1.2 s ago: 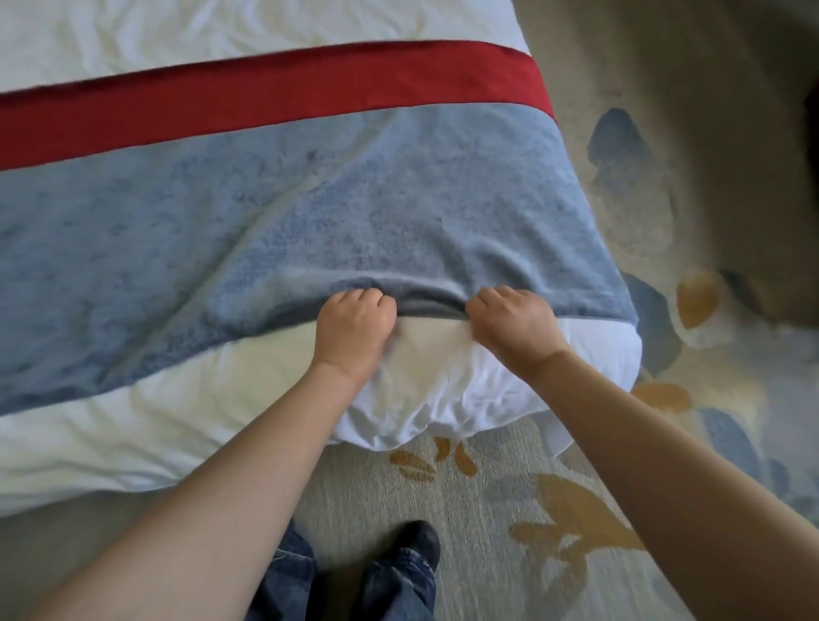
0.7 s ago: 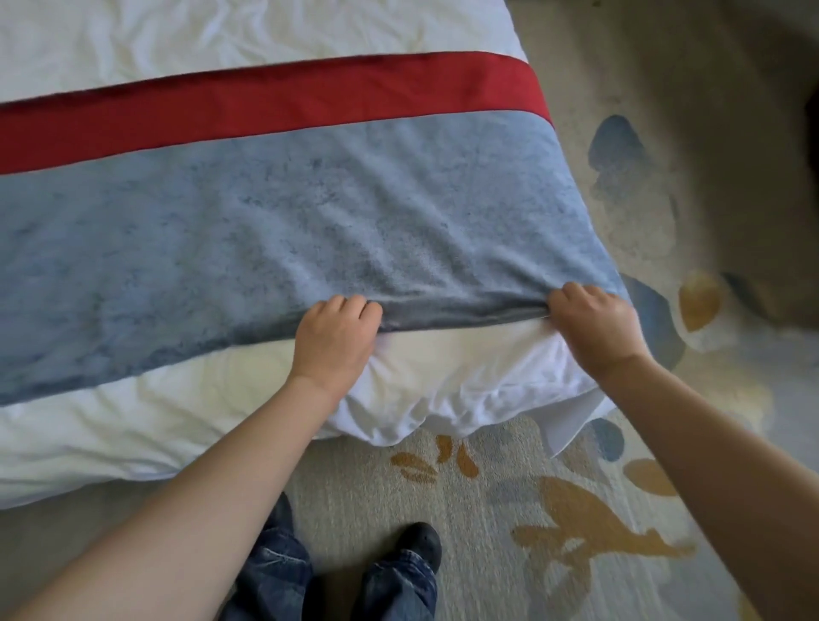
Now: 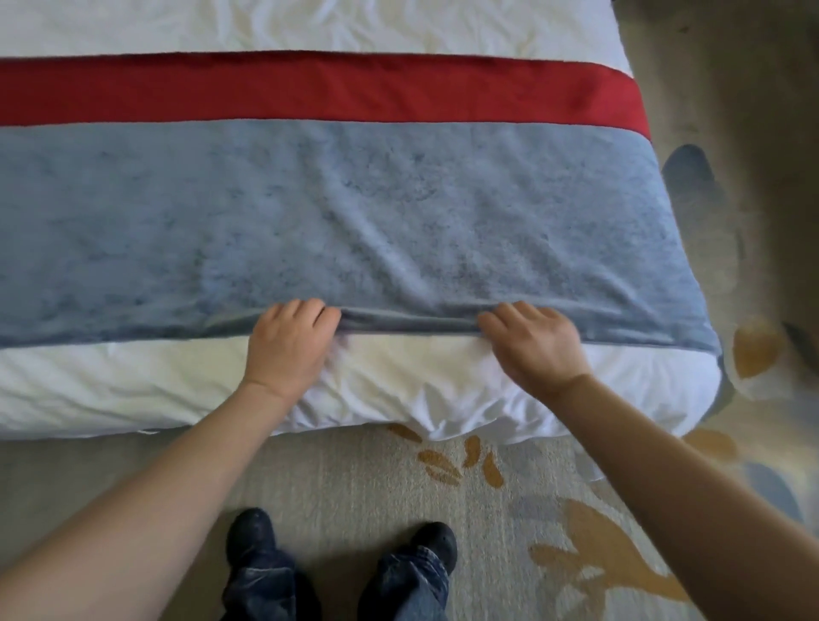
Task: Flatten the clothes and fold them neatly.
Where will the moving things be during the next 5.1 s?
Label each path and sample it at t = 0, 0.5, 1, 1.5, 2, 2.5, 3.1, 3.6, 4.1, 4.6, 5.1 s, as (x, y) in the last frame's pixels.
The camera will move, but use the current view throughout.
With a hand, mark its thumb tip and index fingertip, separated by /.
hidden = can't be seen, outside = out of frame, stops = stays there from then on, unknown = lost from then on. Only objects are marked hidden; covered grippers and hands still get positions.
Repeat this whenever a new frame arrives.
blue-gray bed runner with red stripe: (294, 205) (178, 209) (56, 229) outside outside outside outside (127, 210) (234, 199) (195, 185) (220, 178)
left hand: (307, 337)/(320, 326) (263, 365)/(270, 354) (77, 360)/(82, 362) outside outside outside outside (72, 190)/(79, 198) (164, 70)/(170, 71) (165, 56)/(161, 64) (221, 62)/(224, 66)
right hand: (513, 329)/(498, 330) (432, 336)/(409, 330) (280, 363)/(252, 360) (131, 350)/(100, 350) (53, 344)/(25, 345) outside (74, 378)/(41, 371) (201, 213)/(212, 218) (257, 57)/(262, 64) (271, 56)/(278, 65) (340, 61)/(346, 65)

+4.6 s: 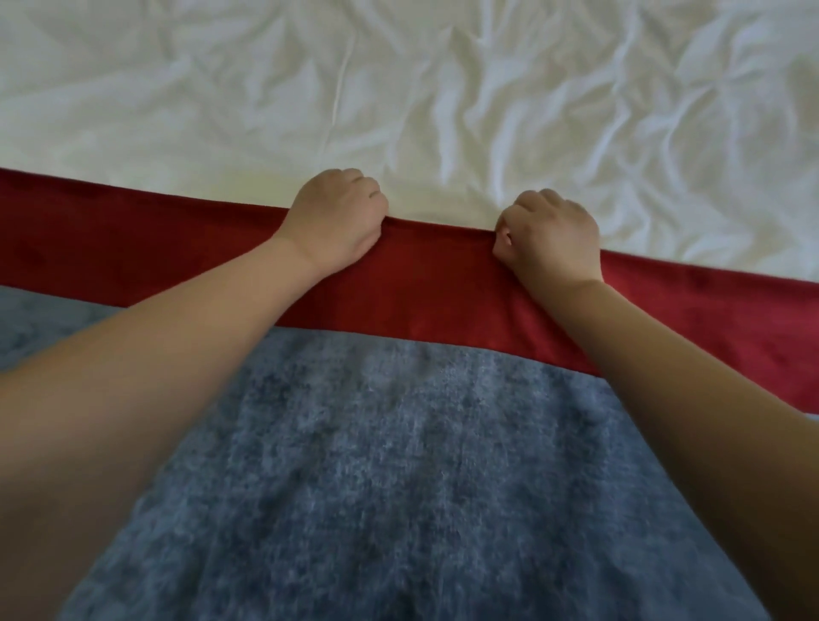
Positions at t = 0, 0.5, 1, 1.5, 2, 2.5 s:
blue-gray bed runner with red stripe: (384, 416) (423, 417) (475, 410) (419, 401) (268, 387) (196, 376)
left hand: (366, 213)/(356, 220) (443, 231)/(440, 227) (492, 236)/(488, 232) (414, 222)/(410, 220) (107, 197)/(115, 187) (94, 174)/(99, 177)
right hand: (518, 229)/(517, 233) (626, 257)/(629, 257) (708, 267)/(706, 262) (684, 239)/(674, 234) (263, 210)/(268, 193) (269, 193)/(283, 195)

